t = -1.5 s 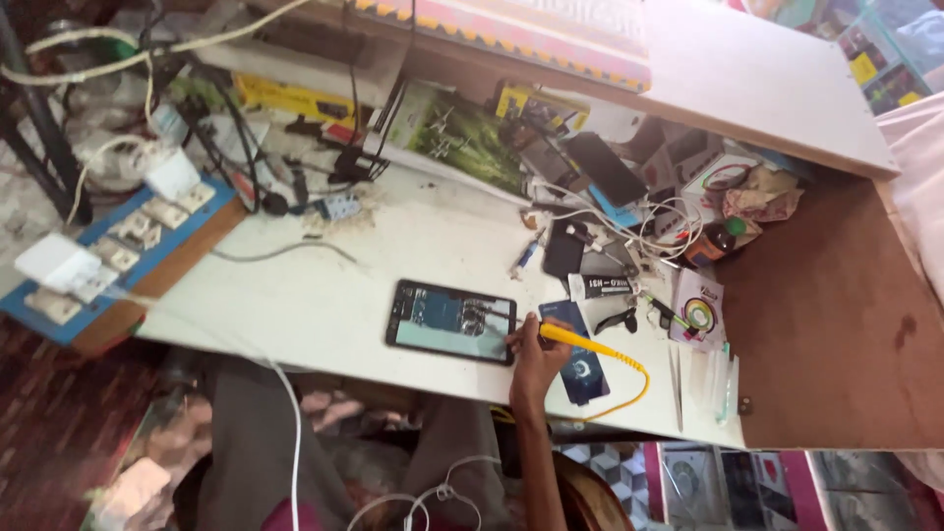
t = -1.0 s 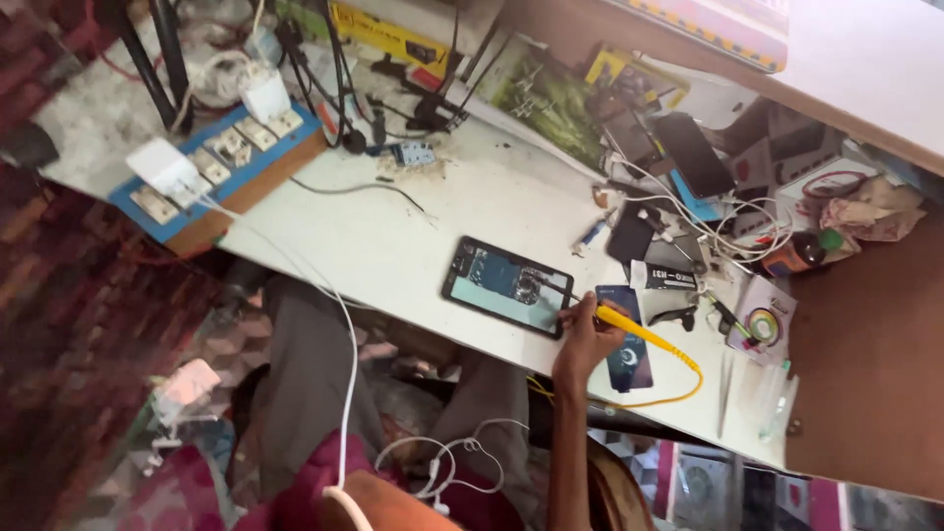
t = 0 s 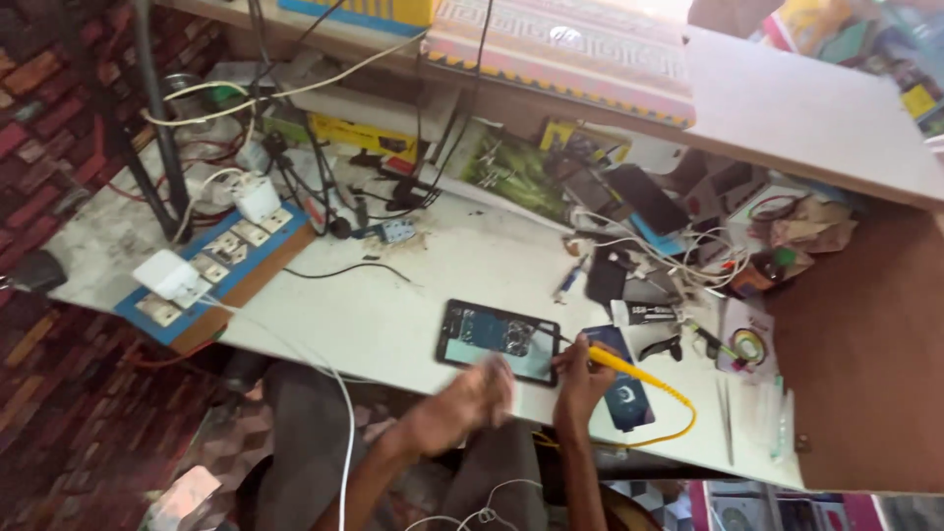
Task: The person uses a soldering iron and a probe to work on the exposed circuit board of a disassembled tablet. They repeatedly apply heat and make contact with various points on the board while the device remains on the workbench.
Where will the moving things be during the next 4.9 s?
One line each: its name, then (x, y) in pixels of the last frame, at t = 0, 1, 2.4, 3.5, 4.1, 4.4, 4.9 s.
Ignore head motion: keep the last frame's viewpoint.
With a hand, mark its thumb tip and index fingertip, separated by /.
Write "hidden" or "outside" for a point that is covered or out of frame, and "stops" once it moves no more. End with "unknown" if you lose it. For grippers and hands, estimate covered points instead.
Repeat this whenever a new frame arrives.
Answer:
yellow soldering iron: (600, 355) (602, 369) stops
small black and green probe: hidden (420, 299) (439, 327) (428, 323) (427, 310) (426, 307) (433, 309)
left hand: (505, 385)/(510, 399) (429, 284)/(439, 279) (443, 316)/(456, 320) (432, 316)/(444, 323) (436, 301)/(441, 290) (439, 297)/(427, 268) (450, 301)/(441, 276)
right hand: (583, 338)/(585, 343) (582, 353)/(598, 359) stops

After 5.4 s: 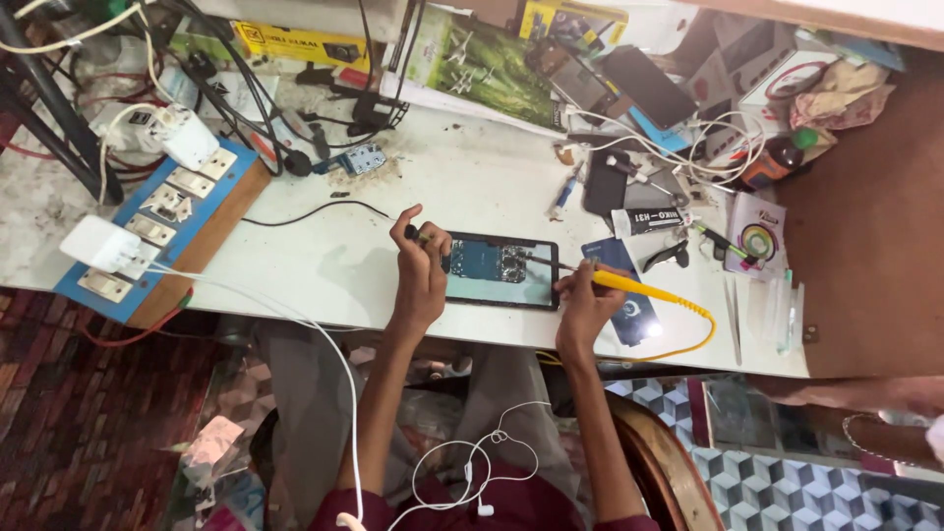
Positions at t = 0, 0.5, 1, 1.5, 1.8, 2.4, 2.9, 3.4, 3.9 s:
small black and green probe: (422, 239) (410, 238) (407, 229) (406, 227) (405, 229) (403, 228) (407, 227) (405, 228) (394, 230)
left hand: (435, 229)/(422, 202) (424, 225)/(413, 195) (418, 216)/(412, 191) (415, 214)/(411, 190) (419, 217)/(413, 191) (414, 214)/(413, 191) (414, 213)/(415, 191) (414, 214)/(414, 190) (401, 211)/(404, 191)

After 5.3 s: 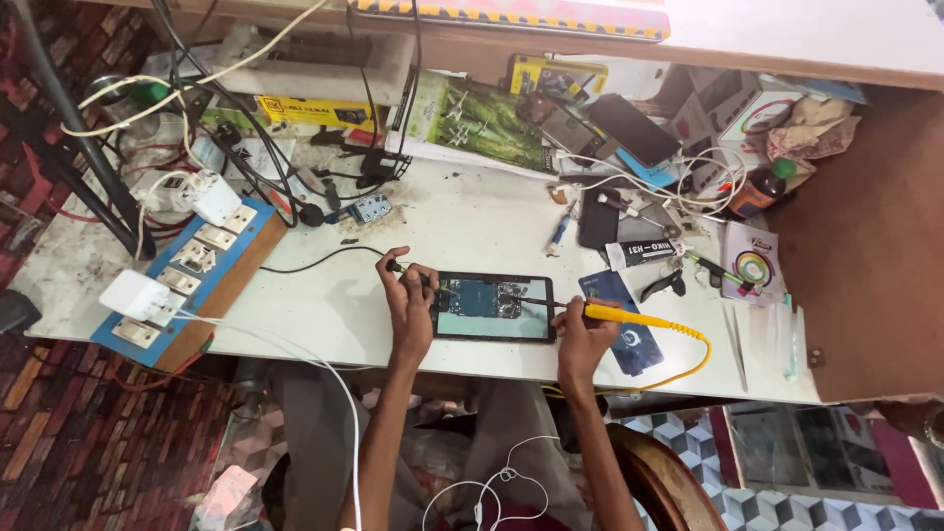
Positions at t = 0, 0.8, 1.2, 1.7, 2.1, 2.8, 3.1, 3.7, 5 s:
yellow soldering iron: (597, 311) (592, 302) (590, 297) (581, 293) (592, 292) (604, 295) (600, 295) (604, 294) (608, 299)
right hand: (575, 297)/(585, 301) (574, 285)/(578, 292) (577, 284)/(573, 281) (567, 285)/(571, 278) (578, 282)/(565, 286) (591, 283)/(582, 287) (587, 284)/(585, 281) (591, 282)/(587, 286) (593, 286)/(592, 292)

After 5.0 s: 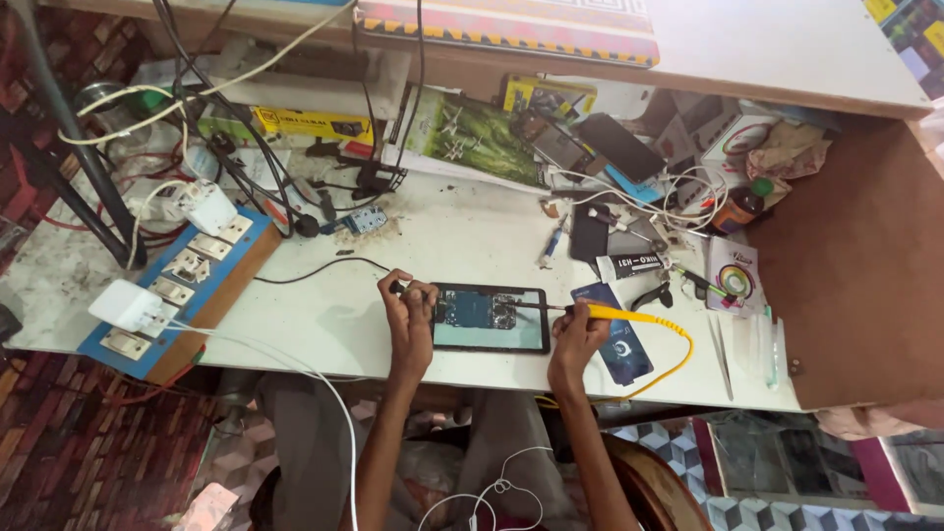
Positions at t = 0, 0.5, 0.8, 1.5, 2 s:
yellow soldering iron: (596, 311) (596, 310) (593, 309) (577, 326) (576, 317)
right hand: (582, 299)/(580, 304) (580, 298)/(580, 307) (577, 298)/(578, 309) (562, 311)/(565, 317) (559, 305)/(557, 310)

